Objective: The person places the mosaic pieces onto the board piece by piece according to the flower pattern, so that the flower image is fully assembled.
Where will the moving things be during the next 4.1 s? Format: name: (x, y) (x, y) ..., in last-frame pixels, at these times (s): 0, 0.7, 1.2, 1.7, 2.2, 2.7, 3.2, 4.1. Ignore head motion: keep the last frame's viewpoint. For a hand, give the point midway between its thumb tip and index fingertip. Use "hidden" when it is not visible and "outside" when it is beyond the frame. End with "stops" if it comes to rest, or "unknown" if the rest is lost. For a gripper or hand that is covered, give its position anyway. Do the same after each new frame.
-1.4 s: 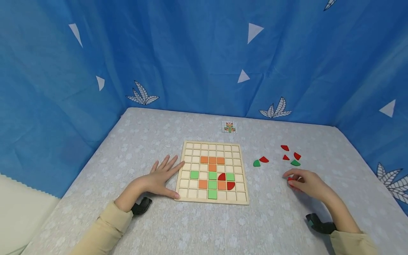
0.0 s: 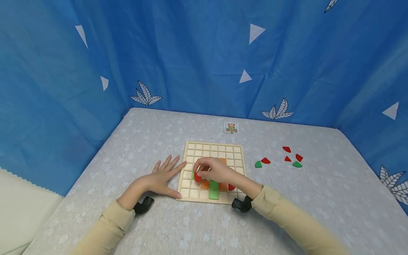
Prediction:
red quarter-circle mosaic piece: (266, 161) (266, 161) (266, 161) (266, 161) (266, 161) (266, 161) (265, 159) (257, 153)
right hand: (194, 175) (193, 182) (190, 186) (193, 180) (210, 169) (263, 155) (265, 160) (257, 153)

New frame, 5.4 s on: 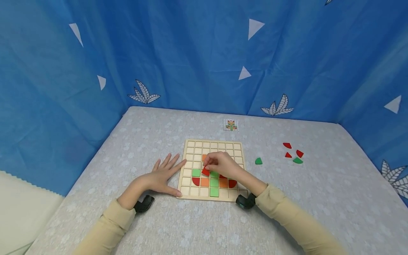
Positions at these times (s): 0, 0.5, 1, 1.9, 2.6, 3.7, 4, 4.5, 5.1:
right hand: (204, 169) (202, 172) (202, 169) (289, 150) (301, 156) (300, 165) (296, 165) (291, 161) (291, 160)

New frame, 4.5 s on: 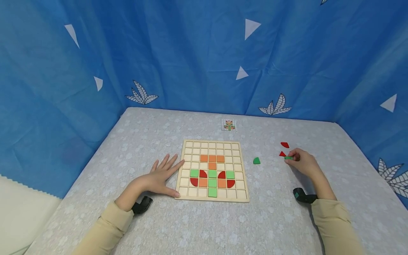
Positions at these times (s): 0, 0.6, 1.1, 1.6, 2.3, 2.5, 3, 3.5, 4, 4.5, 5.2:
green quarter-circle mosaic piece: (289, 158) (289, 158) (283, 154) (275, 154) (249, 157) (239, 159) (224, 163) (221, 165) stops
right hand: (289, 161) (288, 160) (285, 156) (278, 153) (252, 157) (242, 159) (226, 161) (222, 164) (221, 164) (238, 152) (258, 163)

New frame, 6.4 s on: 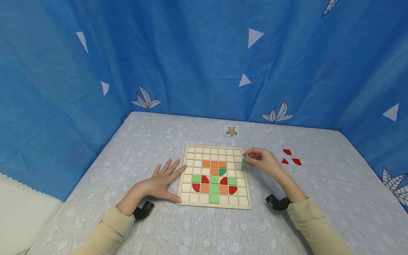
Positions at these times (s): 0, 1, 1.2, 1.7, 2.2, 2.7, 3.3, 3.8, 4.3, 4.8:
green quarter-circle mosaic piece: (244, 161) (209, 167) (207, 168) stops
right hand: (244, 159) (208, 164) (205, 165) (203, 168) (202, 170) (203, 173) (221, 162) (282, 149) (298, 162) (298, 160)

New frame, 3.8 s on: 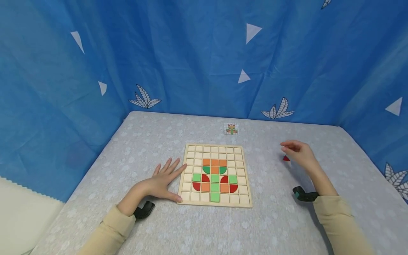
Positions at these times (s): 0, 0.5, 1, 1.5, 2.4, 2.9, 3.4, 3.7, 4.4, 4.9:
red quarter-circle mosaic piece: (297, 157) (297, 156) (297, 156) (273, 147) (229, 151) (226, 155) stops
right hand: (282, 147) (299, 159) (299, 157) (275, 147) (231, 151) (226, 153) (222, 156) stops

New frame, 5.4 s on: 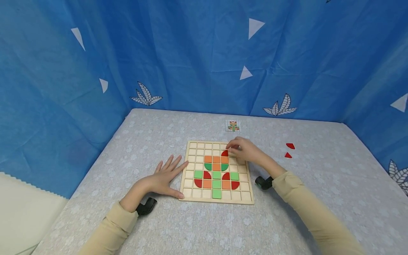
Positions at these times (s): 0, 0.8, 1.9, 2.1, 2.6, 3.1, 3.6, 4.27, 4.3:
red quarter-circle mosaic piece: (291, 146) (290, 146) (290, 143) (283, 139) (254, 135) (230, 143) (214, 147) (209, 152) (209, 152)
right hand: (228, 150) (294, 144) (289, 145) (282, 141) (257, 133) (231, 139) (215, 145) (208, 149) (208, 149)

